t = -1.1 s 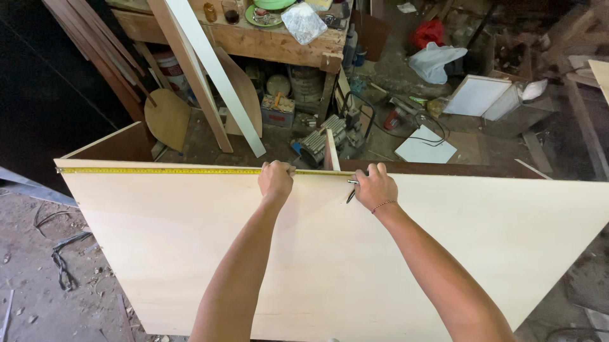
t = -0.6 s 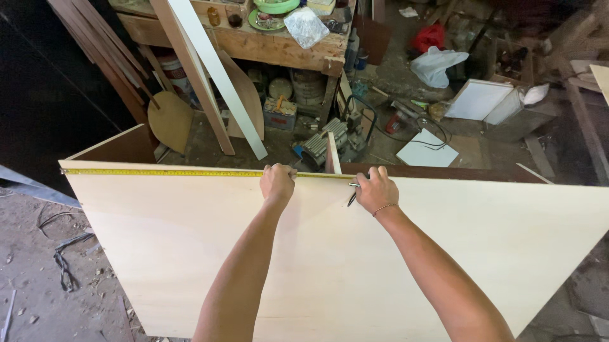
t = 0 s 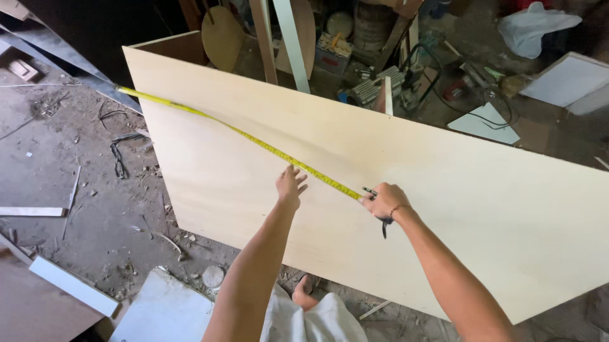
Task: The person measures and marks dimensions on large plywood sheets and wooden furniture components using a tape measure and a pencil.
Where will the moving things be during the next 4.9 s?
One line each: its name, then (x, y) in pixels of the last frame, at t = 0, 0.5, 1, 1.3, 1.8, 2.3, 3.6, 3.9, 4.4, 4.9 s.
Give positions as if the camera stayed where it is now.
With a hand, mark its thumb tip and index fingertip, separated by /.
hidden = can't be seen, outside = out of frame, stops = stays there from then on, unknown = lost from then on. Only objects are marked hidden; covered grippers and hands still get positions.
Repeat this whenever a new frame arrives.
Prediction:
red and black tape measure with yellow blade: (271, 150) (265, 237) (248, 255) (263, 251) (258, 245) (269, 250) (271, 243) (267, 248) (275, 241) (270, 247)
black marking pen: (369, 191) (377, 281) (357, 295) (354, 285) (331, 267) (340, 270) (342, 265) (343, 268) (353, 281) (330, 285)
left hand: (290, 166)/(290, 169) (261, 229)/(265, 227) (256, 251)/(256, 251) (272, 253)/(273, 252) (265, 242)/(269, 242) (273, 249)/(280, 252) (300, 243)/(305, 245) (338, 266)/(341, 274) (343, 263)/(352, 266) (326, 274)/(327, 273)
right hand: (365, 201)/(365, 203) (365, 290)/(384, 297) (352, 299)/(361, 308) (349, 289)/(355, 292) (327, 272)/(332, 279) (334, 273)/(345, 278) (336, 269)/(344, 267) (338, 266)/(349, 275) (351, 274)/(343, 272) (335, 278)/(329, 278)

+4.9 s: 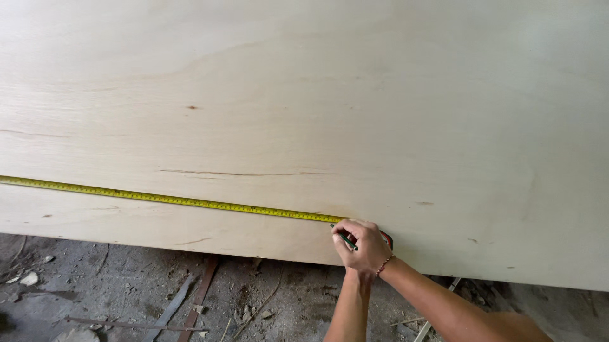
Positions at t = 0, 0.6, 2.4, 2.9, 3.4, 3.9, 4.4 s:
red and black tape measure with yellow blade: (205, 204) (206, 202) (247, 224) (136, 263) (243, 255) outside outside
black marking pen: (345, 238) (344, 236) (341, 201) (291, 225) hidden hidden hidden
left hand: (328, 240)/(329, 240) (343, 232)/(350, 230) (285, 217)/(275, 210) (248, 232)/(262, 227) (163, 283)/(157, 291) outside outside
right hand: (355, 213)/(338, 230) (352, 214)/(337, 225) (325, 205)/(325, 204) (274, 233)/(267, 240) (227, 240)/(235, 248) outside outside

